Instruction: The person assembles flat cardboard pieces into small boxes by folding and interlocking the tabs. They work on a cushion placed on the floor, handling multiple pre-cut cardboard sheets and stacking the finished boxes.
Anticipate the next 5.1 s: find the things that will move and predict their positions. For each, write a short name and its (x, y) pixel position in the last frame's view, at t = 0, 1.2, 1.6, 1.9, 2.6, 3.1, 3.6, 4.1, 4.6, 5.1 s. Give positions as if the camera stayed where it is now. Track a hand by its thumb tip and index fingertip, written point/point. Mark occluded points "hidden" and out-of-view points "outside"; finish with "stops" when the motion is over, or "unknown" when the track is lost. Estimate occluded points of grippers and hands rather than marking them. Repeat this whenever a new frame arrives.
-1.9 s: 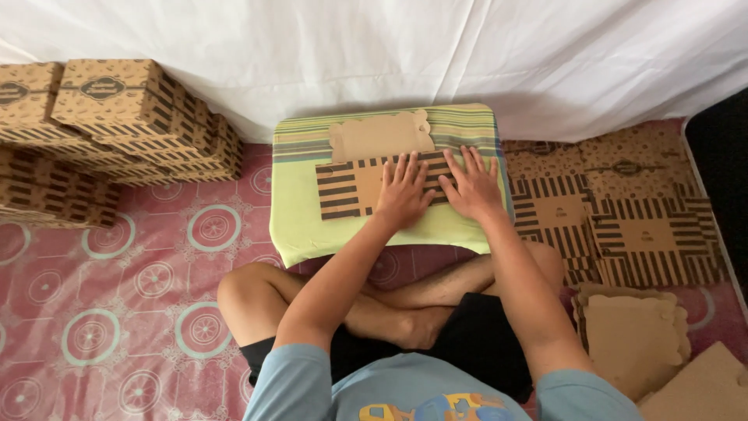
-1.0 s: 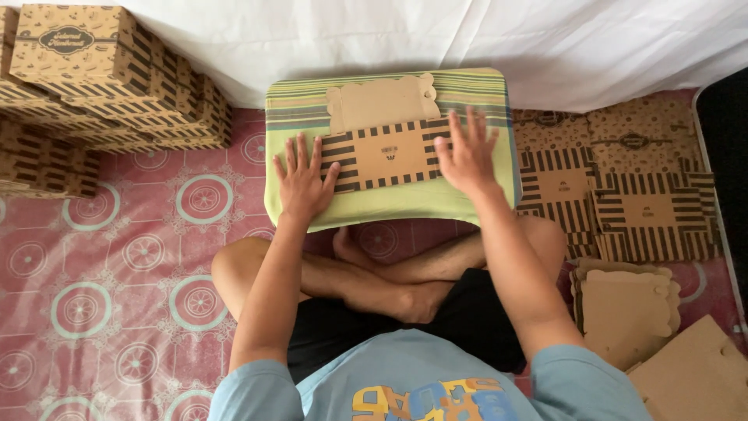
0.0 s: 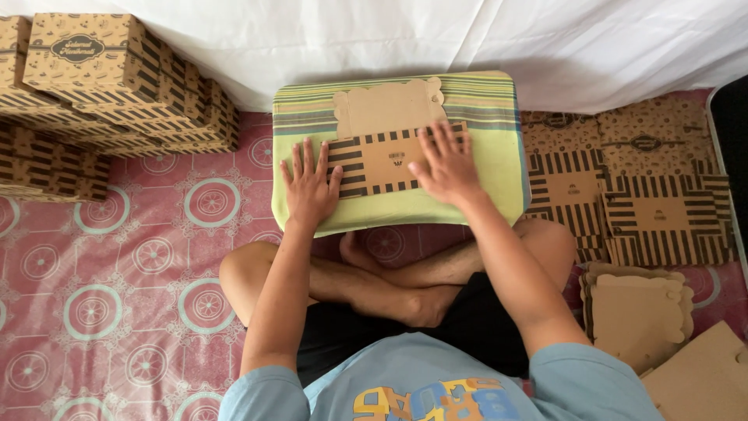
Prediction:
left hand: (341, 167)/(325, 143) (342, 167)/(325, 143) (343, 168)/(326, 144) (414, 164)/(398, 139) (417, 170)/(403, 140) (349, 156)/(311, 143) (445, 164)/(434, 136) (405, 169)/(389, 139) (353, 172)/(330, 143) (333, 173)/(313, 150)
right hand: (409, 161)/(419, 130) (373, 171)/(380, 138) (439, 153)/(453, 123) (443, 154)/(459, 124) (442, 157)/(451, 126) (442, 154)/(452, 126) (446, 155)/(453, 125) (446, 155)/(454, 126) (446, 155)/(455, 126) (376, 156)/(385, 123)

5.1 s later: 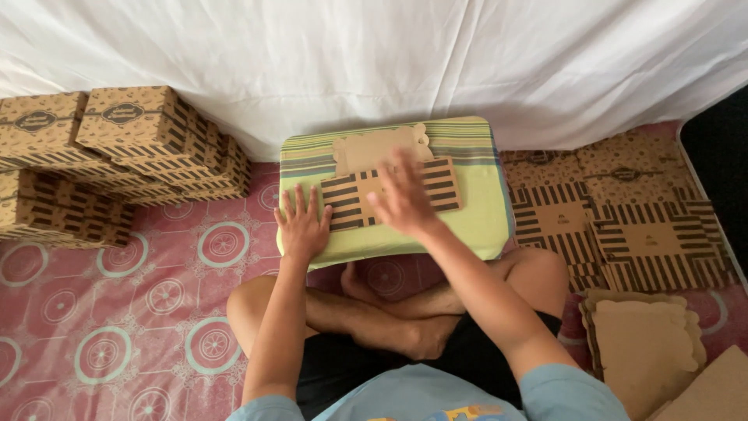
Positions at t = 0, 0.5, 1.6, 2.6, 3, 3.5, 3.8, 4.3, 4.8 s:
striped and patterned cardboard box blank: (387, 180) (389, 179) (388, 180) (386, 179) (386, 180) (362, 237) (357, 242) (381, 199) (398, 190)
left hand: (331, 207)/(314, 189) (333, 207)/(314, 190) (349, 188)/(329, 176) (329, 204)/(311, 189) (337, 255)/(326, 241) (313, 259)/(312, 246) (327, 267)/(323, 263) (326, 230)/(325, 212) (360, 210)/(333, 194)
right hand: (368, 189)/(375, 161) (349, 215)/(353, 185) (434, 189)/(446, 163) (432, 189)/(445, 163) (449, 186)/(472, 154) (372, 311)/(361, 315) (360, 344)/(355, 331) (448, 223)/(482, 197) (444, 199)/(455, 184)

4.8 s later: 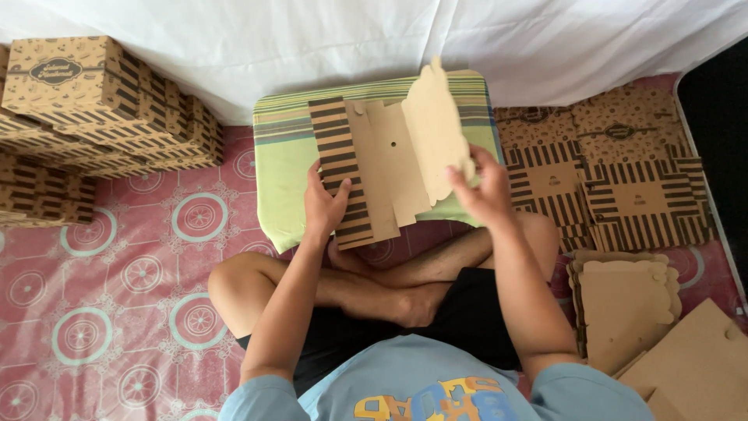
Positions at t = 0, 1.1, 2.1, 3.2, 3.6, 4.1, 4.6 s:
striped and patterned cardboard box blank: (389, 158) (367, 173) stops
left hand: (347, 180)/(317, 163) (372, 175)/(353, 143) (369, 173)/(351, 142) (369, 175)/(351, 143) (369, 173)/(349, 142) (371, 174)/(351, 142) (370, 177)/(351, 150)
right hand: (441, 167)/(451, 150) (359, 149)/(375, 116) (374, 220)/(397, 177) (360, 184)/(382, 142) (359, 165)/(381, 127) (369, 194)/(391, 152) (372, 201)/(391, 161)

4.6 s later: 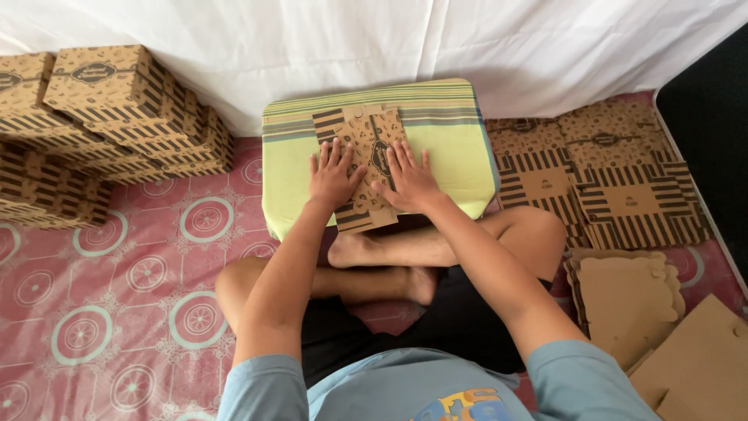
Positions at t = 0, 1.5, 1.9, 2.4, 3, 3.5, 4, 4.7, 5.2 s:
right hand: (369, 182)/(388, 150) (369, 181)/(393, 148) (371, 205)/(399, 170) (364, 162)/(390, 131) (370, 190)/(395, 155) (360, 175)/(384, 141) (378, 216)/(400, 179) (369, 202)/(390, 161) (360, 179)/(380, 146)

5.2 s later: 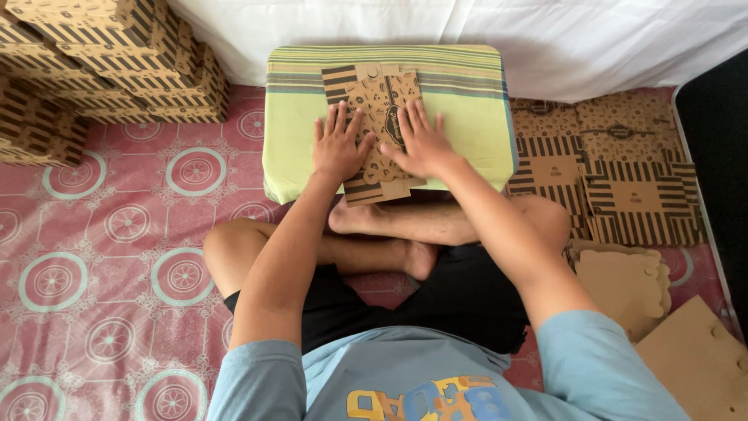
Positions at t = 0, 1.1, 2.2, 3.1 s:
left hand: (376, 132)/(360, 111) (375, 134)/(359, 111) (353, 137)/(341, 102) (356, 136)/(352, 110)
right hand: (376, 145)/(398, 111) (376, 161)/(404, 127) (349, 188)/(360, 142) (353, 189)/(368, 144)

